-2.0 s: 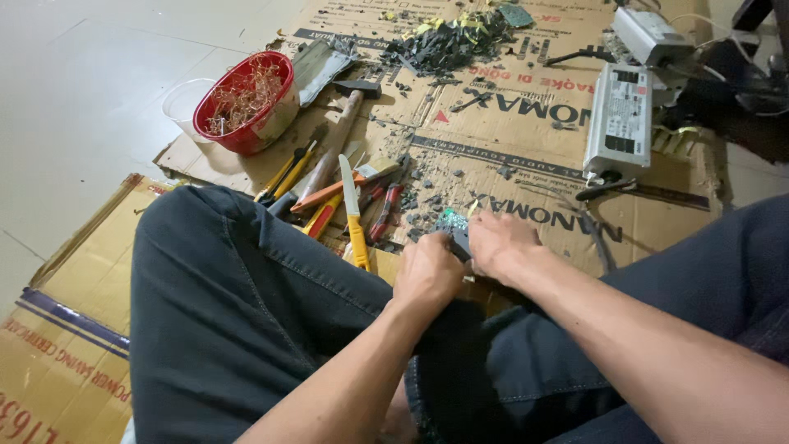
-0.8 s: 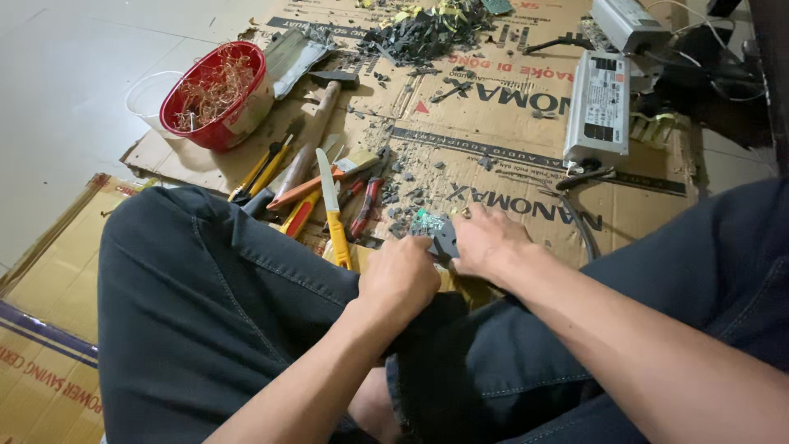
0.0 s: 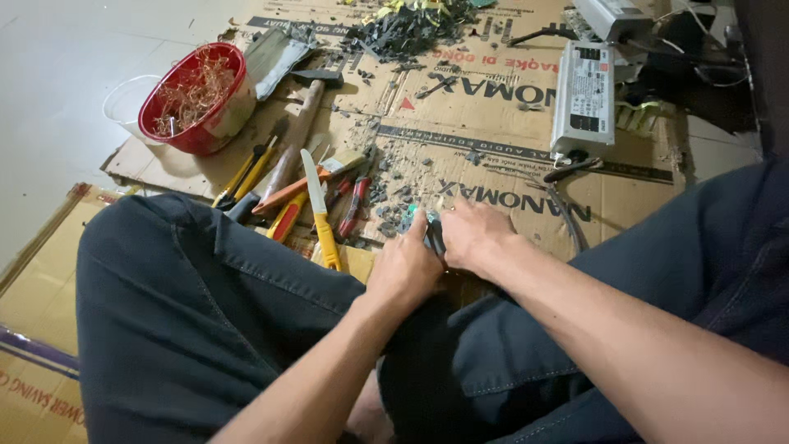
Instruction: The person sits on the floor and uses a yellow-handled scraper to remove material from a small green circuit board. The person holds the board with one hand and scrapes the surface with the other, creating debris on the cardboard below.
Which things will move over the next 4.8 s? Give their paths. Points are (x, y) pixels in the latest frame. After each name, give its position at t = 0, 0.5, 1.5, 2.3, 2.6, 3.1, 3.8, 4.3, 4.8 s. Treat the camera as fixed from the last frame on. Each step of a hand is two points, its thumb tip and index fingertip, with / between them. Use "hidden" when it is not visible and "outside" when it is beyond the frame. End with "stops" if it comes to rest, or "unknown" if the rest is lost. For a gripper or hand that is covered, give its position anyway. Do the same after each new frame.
left hand: (450, 246)/(428, 214) (408, 234)/(409, 211) (415, 245)/(421, 249) (413, 234)/(428, 238) (418, 235)/(433, 238) (415, 237)/(430, 234) (393, 239)/(409, 227) (410, 236)/(419, 225) (428, 269)/(423, 241)
right hand: (452, 250)/(446, 228) (448, 266)/(453, 224) (450, 255)/(450, 228) (445, 259)/(451, 228) (446, 257)/(450, 227) (450, 240)/(448, 233) (446, 255)/(451, 229) (448, 256)/(452, 228) (454, 242)/(453, 230)

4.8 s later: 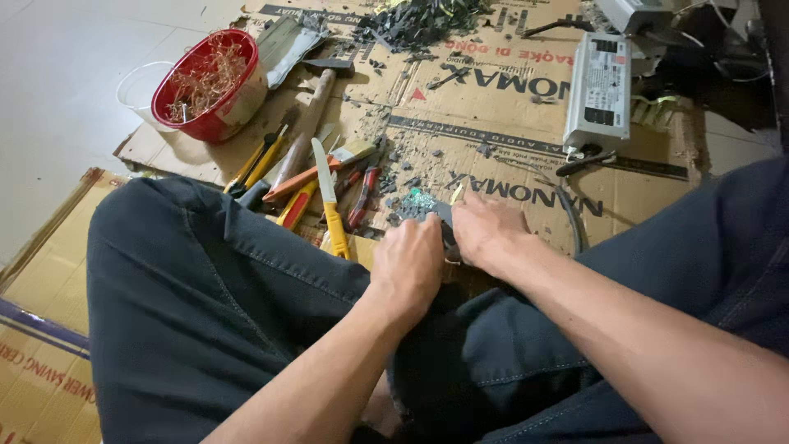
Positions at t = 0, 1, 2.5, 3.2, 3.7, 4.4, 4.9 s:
green circuit board in gray coating: (441, 216) (434, 219) (469, 211) (467, 212) (465, 221) stops
yellow-handled scraper knife: (330, 205) (330, 205) (358, 154) (306, 216) (317, 227) (318, 218) (339, 214)
left hand: (437, 260)/(432, 232) (389, 206)/(387, 176) (347, 178)/(344, 165) (381, 200)/(374, 201) (396, 212)/(401, 216) (431, 212)/(402, 224) (426, 239)/(440, 228)
right hand: (463, 234)/(462, 223) (455, 248)/(462, 214) (498, 232)/(500, 232) (490, 239)/(501, 227) (507, 230)/(498, 224) (502, 228)/(493, 224) (505, 235)/(494, 228)

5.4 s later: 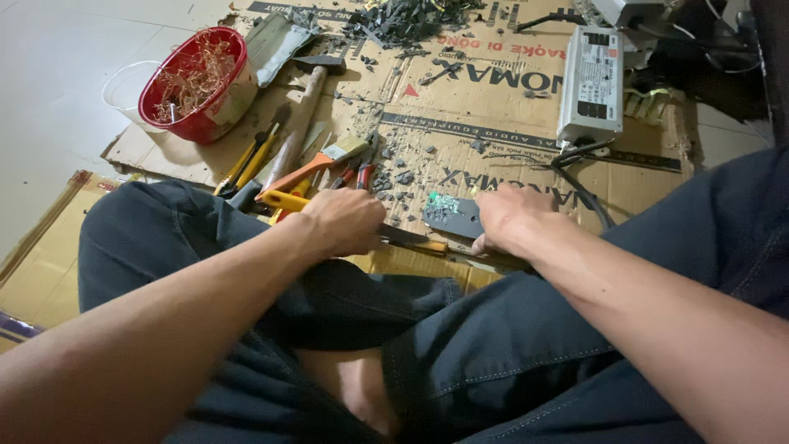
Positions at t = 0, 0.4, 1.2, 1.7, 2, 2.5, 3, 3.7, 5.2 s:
green circuit board in gray coating: (460, 216) (458, 218) (453, 230) (448, 226) (443, 225) (442, 226) (442, 224) (442, 227) (449, 228)
yellow-handled scraper knife: (293, 203) (324, 236) (279, 219) (312, 219) (319, 223) (326, 227) (329, 225) (328, 230) (343, 221)
left hand: (373, 239)/(367, 231) (422, 253)/(422, 238) (373, 203)/(401, 198) (403, 214)/(396, 219) (415, 204)/(403, 217) (402, 207)/(398, 210) (404, 206)/(404, 211) (409, 211)/(407, 215) (414, 219)/(413, 230)
right hand: (484, 246)/(490, 232) (476, 251)/(489, 229) (481, 246)/(464, 221) (467, 244)/(459, 217) (468, 242)/(459, 222) (469, 238)/(462, 226) (467, 233)/(462, 224) (470, 239)/(461, 226) (473, 229)/(465, 225)

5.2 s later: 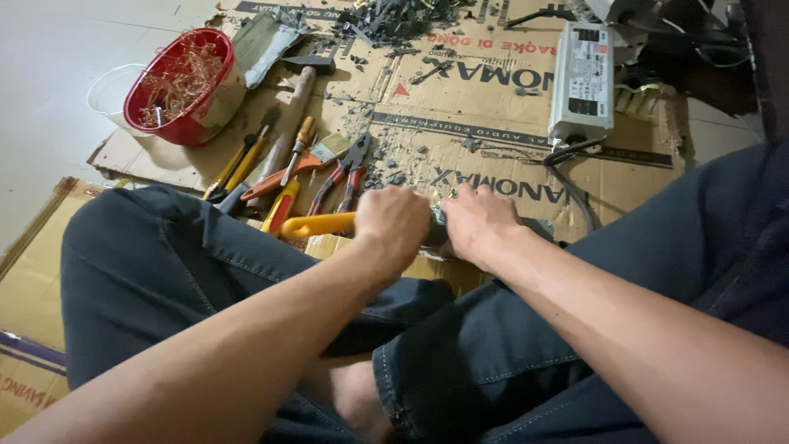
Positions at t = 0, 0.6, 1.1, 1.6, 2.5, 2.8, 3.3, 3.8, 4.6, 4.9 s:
yellow-handled scraper knife: (332, 223) (316, 238) (309, 236) (310, 233) (301, 238) (303, 240) (295, 238) (299, 237) stops
left hand: (404, 219)/(403, 230) (398, 203)/(396, 215) (397, 204)/(394, 214) (387, 212)/(392, 218) (383, 212)/(378, 221) (389, 214)/(384, 225) (378, 223)/(389, 227) (379, 220)/(386, 223) (392, 216)/(389, 218) (393, 215)/(390, 220)
right hand: (463, 228)/(455, 225) (458, 236)/(451, 223) (460, 236)/(451, 221) (453, 245)/(451, 221) (443, 249)/(448, 215) (446, 248)/(448, 212) (453, 245)/(447, 219) stops

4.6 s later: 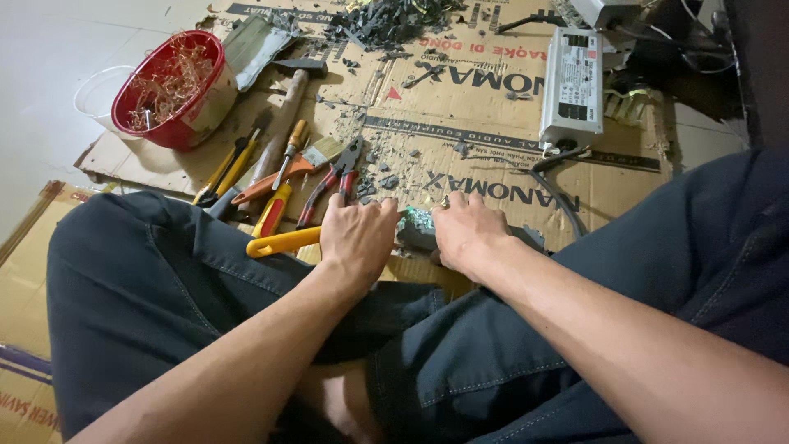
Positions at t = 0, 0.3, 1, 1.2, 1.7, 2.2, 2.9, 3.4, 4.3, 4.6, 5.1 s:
yellow-handled scraper knife: (297, 238) (297, 239) (290, 203) (288, 203) (292, 209) (286, 217) stops
left hand: (386, 219)/(383, 221) (387, 218)/(384, 223) (392, 216)/(381, 223) (395, 215)/(380, 223) (398, 231)/(381, 233) (396, 226)/(378, 225) (410, 230)/(384, 230) (399, 220)/(374, 222) (397, 225)/(374, 225) (394, 218)/(372, 220) (397, 224)/(377, 224)

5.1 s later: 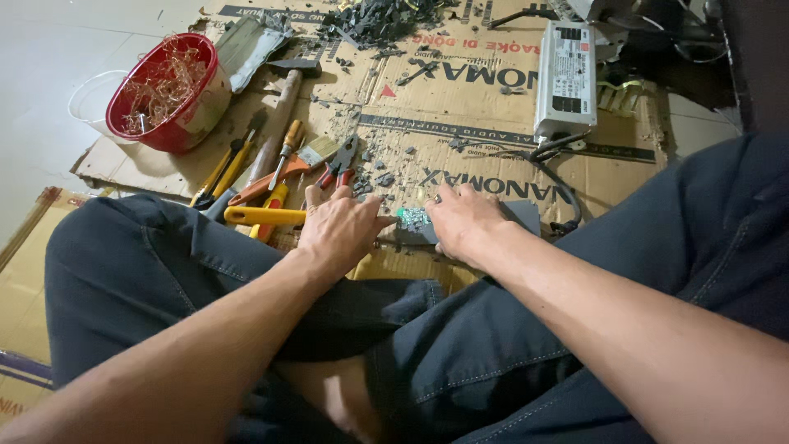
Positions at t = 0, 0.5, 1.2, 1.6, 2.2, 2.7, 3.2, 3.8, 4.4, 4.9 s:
yellow-handled scraper knife: (280, 217) (280, 218) (279, 218) (281, 220) (296, 201) (280, 218) stops
left hand: (393, 220)/(374, 220) (394, 215)/(373, 216) (390, 210)/(371, 214) (387, 213)/(371, 216) (402, 218)/(387, 223) (383, 214)/(372, 218) (375, 227)/(372, 232) (372, 221)/(374, 230) stops

